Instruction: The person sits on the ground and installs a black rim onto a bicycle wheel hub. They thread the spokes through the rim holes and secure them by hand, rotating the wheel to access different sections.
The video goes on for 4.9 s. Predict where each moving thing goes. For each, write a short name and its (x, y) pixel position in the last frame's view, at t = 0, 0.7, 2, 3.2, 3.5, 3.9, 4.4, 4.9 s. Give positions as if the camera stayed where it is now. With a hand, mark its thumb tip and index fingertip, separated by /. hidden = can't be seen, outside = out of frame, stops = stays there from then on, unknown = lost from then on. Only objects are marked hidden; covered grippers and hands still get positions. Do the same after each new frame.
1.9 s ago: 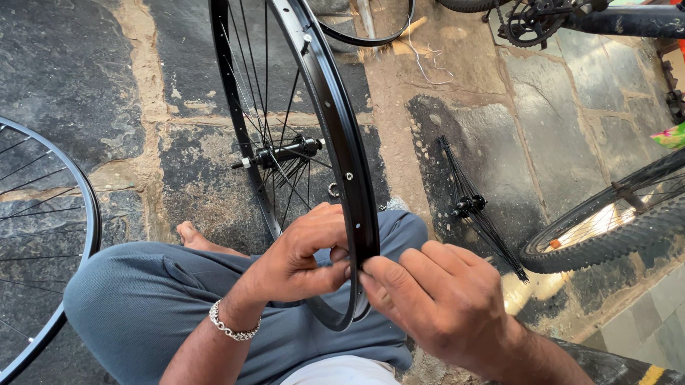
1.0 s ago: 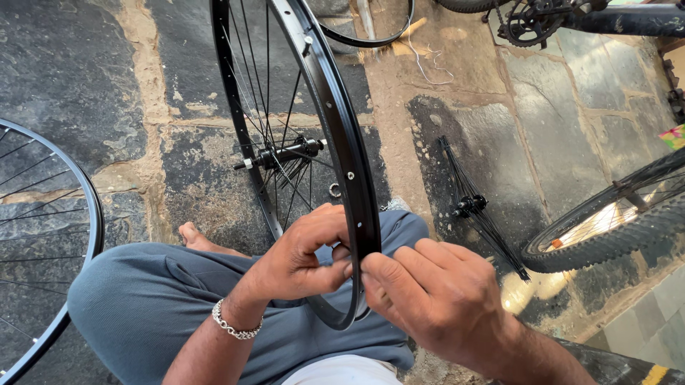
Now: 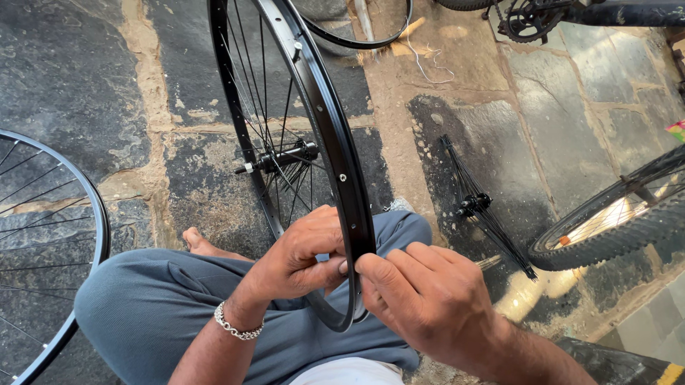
partly laced black bicycle wheel: (291, 152) (295, 153) (323, 165) (335, 163) (329, 163) stops
left hand: (353, 268)/(355, 259) (353, 263)/(355, 256) (375, 259)/(381, 246) (366, 263)/(382, 268) (366, 262)/(386, 265) (370, 269)/(386, 277) (374, 268)/(389, 276) (377, 265)/(393, 272)
right hand: (367, 278)/(368, 259) (367, 276)/(369, 256) (399, 280)/(391, 272) (427, 231)/(420, 217) (421, 282)/(424, 267) (401, 308)/(408, 294) (387, 298)/(399, 286) (392, 287)/(408, 267)

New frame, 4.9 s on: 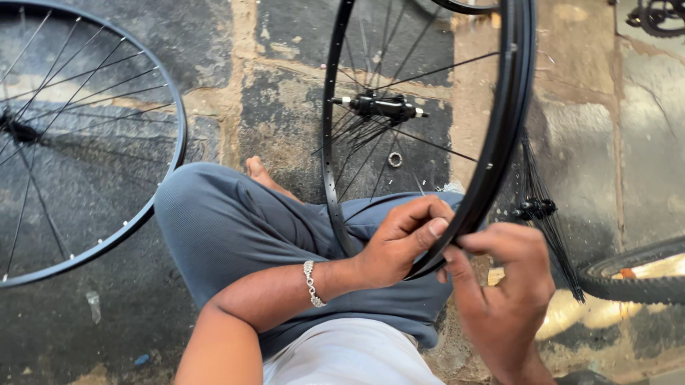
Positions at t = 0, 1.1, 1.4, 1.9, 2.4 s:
partly laced black bicycle wheel: (412, 109) (416, 84) (413, 67) (421, 64) (426, 70)
left hand: (438, 222)/(450, 235) (435, 195)/(443, 175) outside (331, 24)/(334, 19) (334, 28)/(334, 21)
right hand: (447, 247)/(472, 230) (461, 226)/(441, 185) (448, 226)/(435, 193) (459, 199)/(438, 193) (465, 208)/(447, 208)

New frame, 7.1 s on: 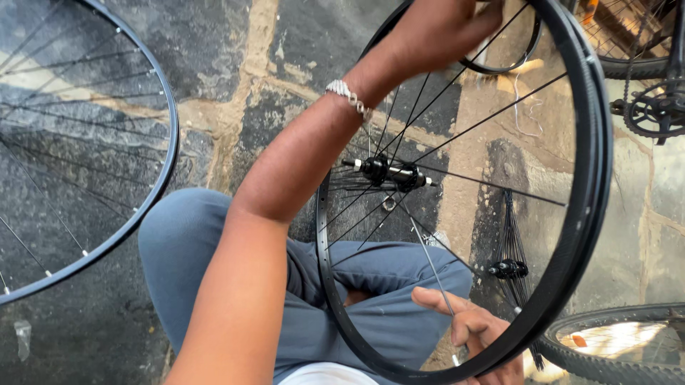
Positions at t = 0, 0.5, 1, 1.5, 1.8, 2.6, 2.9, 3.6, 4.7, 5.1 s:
partly laced black bicycle wheel: (449, 176) (445, 187) (444, 193) (474, 212) (480, 220) (459, 213) (453, 216) (458, 217) (451, 224) (453, 229)
small silver spoke nipple: (455, 359) (443, 356) hidden hidden hidden (464, 368) (459, 369) (462, 374) hidden hidden
left hand: (503, 7)/(506, 2) (513, 4)/outside (509, 2)/(524, 0) (527, 73)/(576, 70) (536, 72)/(570, 78) (466, 325)/(466, 305) (458, 373)/(468, 336) outside/(465, 378) (436, 382)/(429, 373) outside/(430, 381)
right hand: (448, 351)/(465, 335) (442, 351)/(445, 338) (426, 348)/(427, 328) (445, 372)/(434, 322) (455, 378)/(426, 304) outside/(470, 357) (462, 383)/(462, 363) (462, 381)/(481, 379) outside outside

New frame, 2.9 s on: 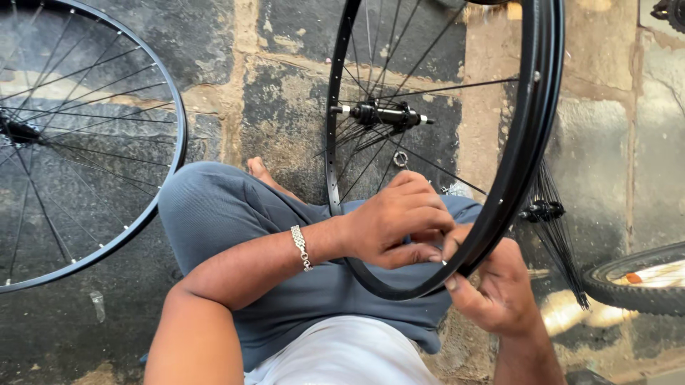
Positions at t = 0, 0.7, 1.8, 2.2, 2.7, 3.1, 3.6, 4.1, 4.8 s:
partly laced black bicycle wheel: (423, 118) (423, 115) (411, 118) (411, 120) (411, 115) (408, 120) stops
left hand: (440, 263)/(448, 229) (433, 270)/(446, 265) (416, 270)/(410, 264) (414, 269)/(408, 266) (407, 262)/(412, 264) (417, 266)/(412, 261) (406, 281)/(414, 273) (404, 274)/(411, 269) (411, 278)/(412, 265)
right hand: (451, 277)/(449, 260) (448, 272)/(463, 265) (430, 275)/(438, 275) (425, 284)/(431, 282) (423, 281)/(431, 277) (427, 278)/(435, 277) (418, 279)/(427, 281) (411, 279)/(424, 273) (419, 271)/(432, 268)

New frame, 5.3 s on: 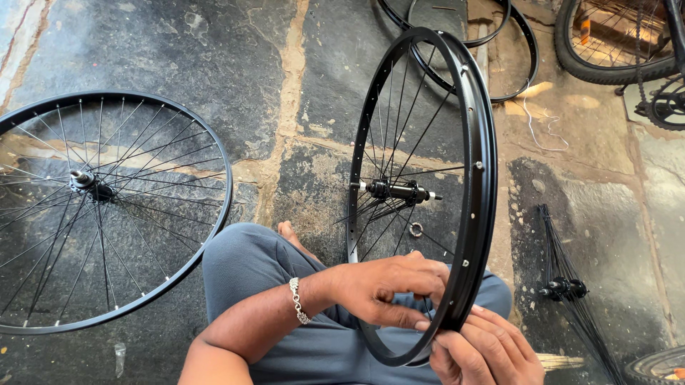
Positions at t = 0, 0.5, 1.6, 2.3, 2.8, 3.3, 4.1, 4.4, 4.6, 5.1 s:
left hand: (424, 332)/(432, 320) (430, 321)/(433, 313) (485, 268)/(469, 245) (472, 254)/(474, 254) (483, 269)/(476, 262) (479, 265)/(464, 257) (471, 269)/(465, 258) (472, 273)/(462, 258) (473, 269)/(463, 258) (467, 270)/(458, 259)
right hand: (434, 331)/(447, 328) (440, 333)/(452, 329) (512, 276)/(528, 243) (503, 267)/(512, 259) (499, 267)/(511, 257) (499, 271)/(506, 256) (490, 281)/(497, 264) (488, 284)/(492, 265) (490, 286)/(490, 265) (482, 283)/(484, 266)

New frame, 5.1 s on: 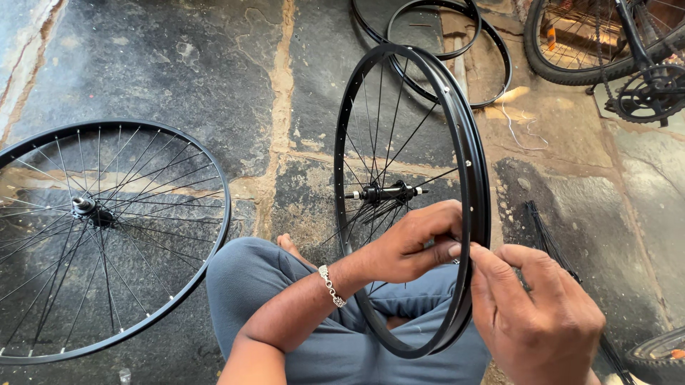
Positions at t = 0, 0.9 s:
left hand: (464, 254)/(456, 245) (470, 240)/(469, 223)
right hand: (479, 265)/(479, 248) (491, 246)/(471, 220)

